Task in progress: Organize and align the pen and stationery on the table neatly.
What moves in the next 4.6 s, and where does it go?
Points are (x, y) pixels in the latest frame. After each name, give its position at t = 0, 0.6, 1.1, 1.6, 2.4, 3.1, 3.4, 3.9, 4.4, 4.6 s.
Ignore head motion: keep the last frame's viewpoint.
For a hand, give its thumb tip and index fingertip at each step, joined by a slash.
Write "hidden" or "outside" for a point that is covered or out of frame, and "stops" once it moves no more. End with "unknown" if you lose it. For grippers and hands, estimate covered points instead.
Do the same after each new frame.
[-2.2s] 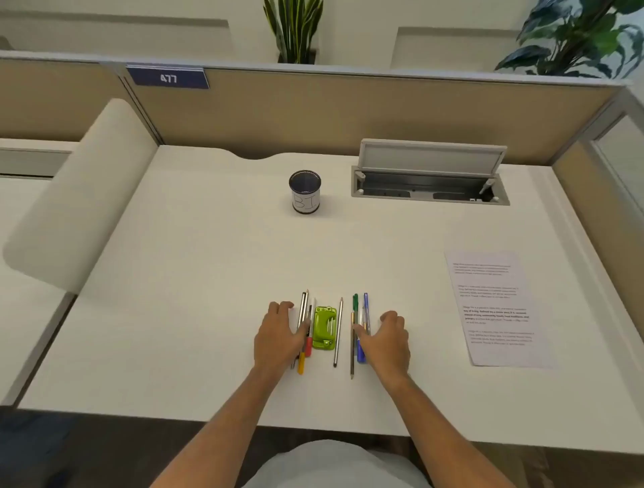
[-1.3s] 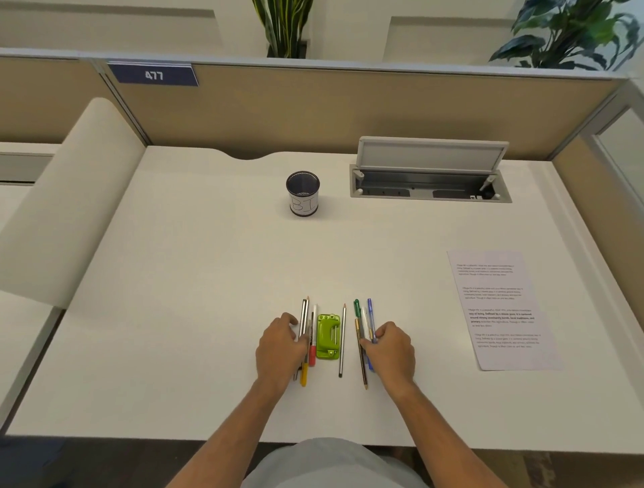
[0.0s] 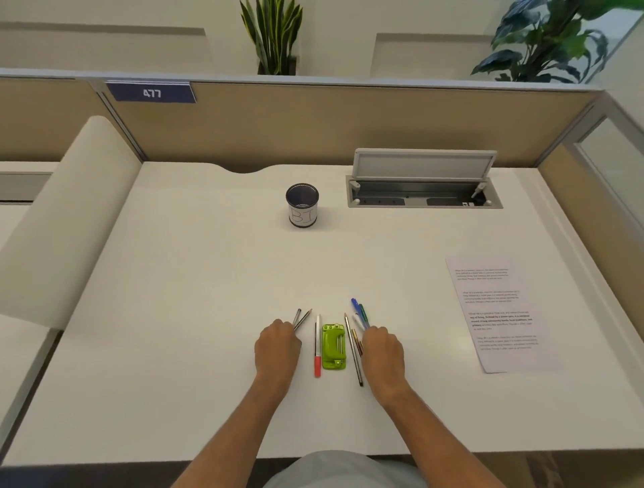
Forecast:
yellow and black pens: (298, 322) (296, 319) (290, 329) (294, 339) (175, 338) (129, 332) (132, 327) (132, 337) stops
blue and green pens: (361, 317) (358, 316) (367, 322) (368, 323) (227, 316) (167, 318) (160, 317) (161, 321) (153, 327) (153, 327)
left hand: (283, 338)/(286, 343) (284, 335)/(284, 342) (292, 338)/(291, 346) (296, 339)/(296, 350) (176, 331)/(174, 342) (129, 329)/(122, 341) (129, 329)/(125, 338) (136, 324)/(129, 329) (134, 326)/(126, 332) (130, 331)/(126, 336)
right hand: (369, 338)/(369, 336) (371, 335)/(370, 333) (377, 339)/(379, 336) (377, 342)/(378, 339) (225, 335)/(227, 335) (163, 339)/(164, 338) (151, 330)/(162, 333) (142, 325)/(163, 335) (149, 333)/(153, 341) (149, 338)/(154, 344)

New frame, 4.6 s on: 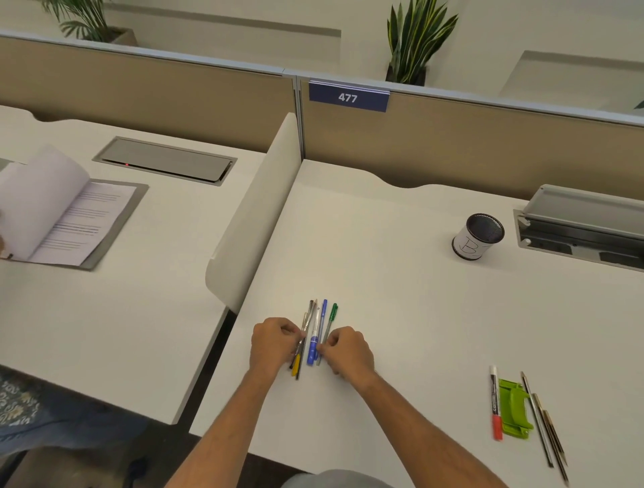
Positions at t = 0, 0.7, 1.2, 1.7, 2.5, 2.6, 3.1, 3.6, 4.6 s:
red-capped marker: (496, 403) (496, 403) (496, 403) (496, 403) (502, 406) (502, 406) (494, 388) (497, 392) (467, 395)
bunch of pencils: (544, 427) (544, 427) (544, 427) (547, 422) (530, 412) (528, 410) (524, 392) (524, 386) (550, 404)
left hand: (302, 333)/(298, 337) (311, 341)/(301, 342) (314, 329)/(310, 331) (456, 398)/(456, 402) (505, 401)/(498, 403) (504, 401)/(499, 403) (490, 392)/(478, 392) (494, 395)/(480, 394) (462, 391)/(455, 391)
right hand: (321, 345)/(326, 354) (359, 371)/(360, 382) (442, 408)/(440, 419) (562, 445)/(570, 437) (548, 425)/(558, 429) (553, 425)/(557, 428) (557, 424)/(549, 417) (562, 414)/(545, 404) (557, 407)/(572, 420)

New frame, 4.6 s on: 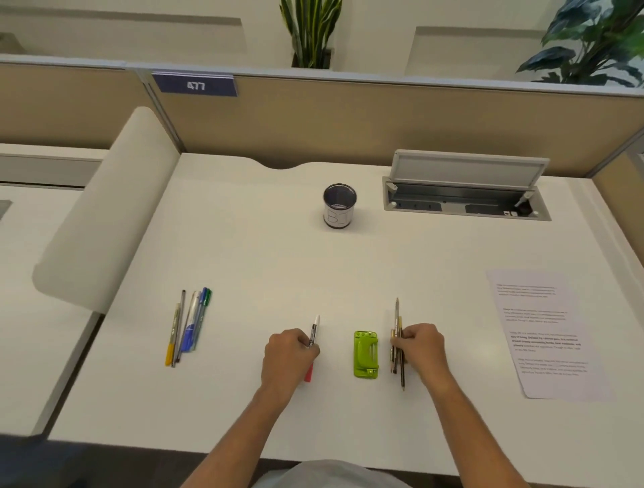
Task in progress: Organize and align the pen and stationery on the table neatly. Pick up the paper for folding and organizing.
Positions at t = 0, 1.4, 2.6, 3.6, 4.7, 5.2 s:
red-capped marker: (312, 348) (155, 326) (158, 324) (178, 334) hidden hidden
bunch of pencils: (397, 344) (207, 323) (216, 310) stops
left hand: (313, 347)/(310, 347) (173, 321)/(164, 323) (169, 323)/(162, 321) (367, 351)/(375, 353) (498, 351)/(505, 355) (516, 323)/(506, 316)
right hand: (397, 344)/(403, 353) (207, 318)/(204, 321) (227, 319)/(222, 321) (375, 355)/(370, 355) (550, 357)/(550, 358) (574, 340)/(606, 337)

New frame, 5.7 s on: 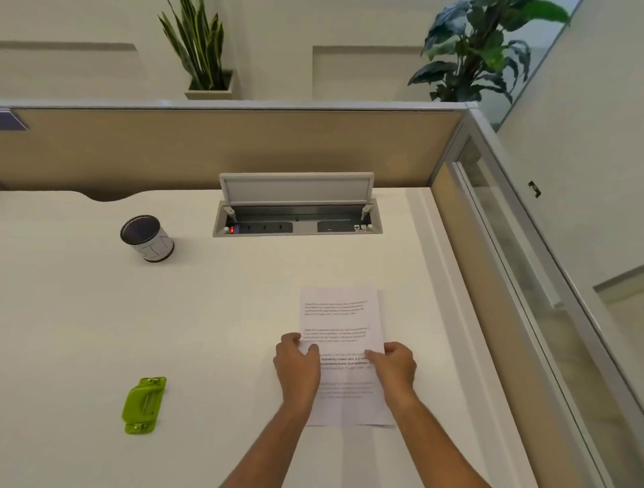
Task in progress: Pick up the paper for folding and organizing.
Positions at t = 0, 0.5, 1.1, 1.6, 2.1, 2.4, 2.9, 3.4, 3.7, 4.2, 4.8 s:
printed paper sheets: (343, 354) (332, 350) (346, 336) (344, 366) (340, 363) (340, 367) (337, 349) (345, 326) (342, 327) (334, 334) (353, 349)
left hand: (311, 347)/(300, 337) (313, 334)/(295, 319) (319, 319)/(317, 312) (317, 350)/(310, 338) (323, 354)/(319, 341) (320, 348)/(309, 335) (311, 330)/(304, 314) (320, 328)/(316, 302) (314, 322)/(306, 300) (313, 331)/(312, 314) (327, 347)/(320, 346)
right hand: (366, 355)/(374, 355) (362, 352)/(362, 330) (369, 336)/(376, 316) (363, 369)/(376, 353) (359, 365)/(375, 351) (358, 372)/(363, 356) (358, 359)/(365, 331) (369, 339)/(375, 335) (364, 344)/(368, 332) (362, 357)/(359, 340) (369, 346)/(371, 333)

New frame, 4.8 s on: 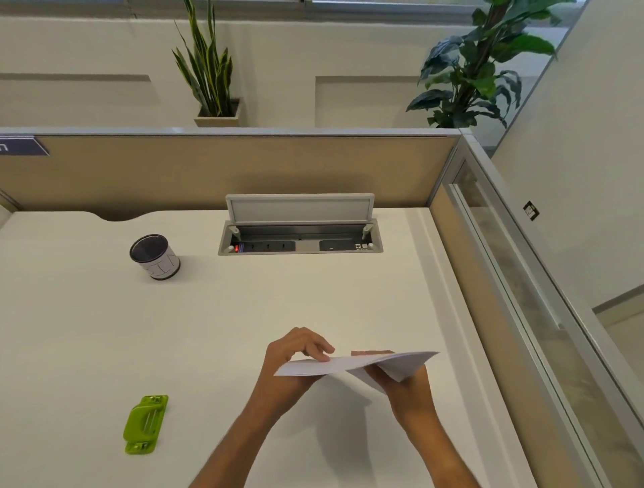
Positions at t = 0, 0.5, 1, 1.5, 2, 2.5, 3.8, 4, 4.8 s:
printed paper sheets: (354, 365) (353, 348) (351, 352) (324, 331) (349, 355) (343, 344) (382, 363) (365, 349) (352, 374)
left hand: (328, 363)/(321, 362) (332, 346)/(331, 329) (328, 355)/(329, 341) (311, 344)/(310, 332) (299, 342)/(300, 340) (305, 363)/(298, 363) (340, 368)/(345, 340) (329, 338)/(335, 349) (321, 377)/(331, 368)
right hand: (369, 361)/(371, 349) (364, 358)/(371, 337) (362, 359)/(371, 339) (374, 371)/(369, 359) (410, 361)/(406, 344) (385, 374)/(390, 365) (438, 358)/(408, 343) (421, 336)/(431, 298) (366, 383)/(358, 374)

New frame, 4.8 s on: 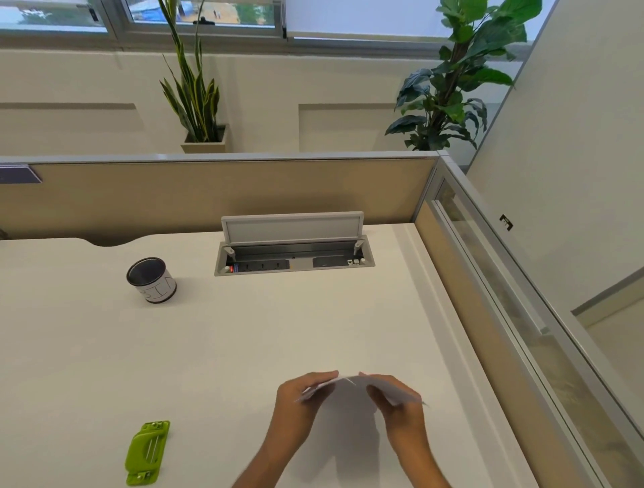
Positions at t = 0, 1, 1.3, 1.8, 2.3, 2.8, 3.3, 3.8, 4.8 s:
printed paper sheets: (357, 383) (325, 352) (332, 361) (348, 361) (352, 369) (353, 375) (335, 373) (341, 359) (332, 375)
left hand: (328, 388)/(337, 378) (324, 377)/(316, 368) (290, 357)/(261, 311) (293, 353)/(289, 364) (309, 387)/(308, 390) (306, 381)/(307, 375) (318, 395)/(308, 383) (299, 383)/(299, 366) (299, 388)/(300, 382)
right hand: (371, 392)/(364, 383) (387, 395)/(384, 387) (416, 373)/(406, 368) (399, 378)/(401, 356) (383, 401)/(387, 396) (393, 400)/(397, 393) (363, 386)/(364, 368) (372, 382)/(368, 366) (358, 385)/(350, 385)

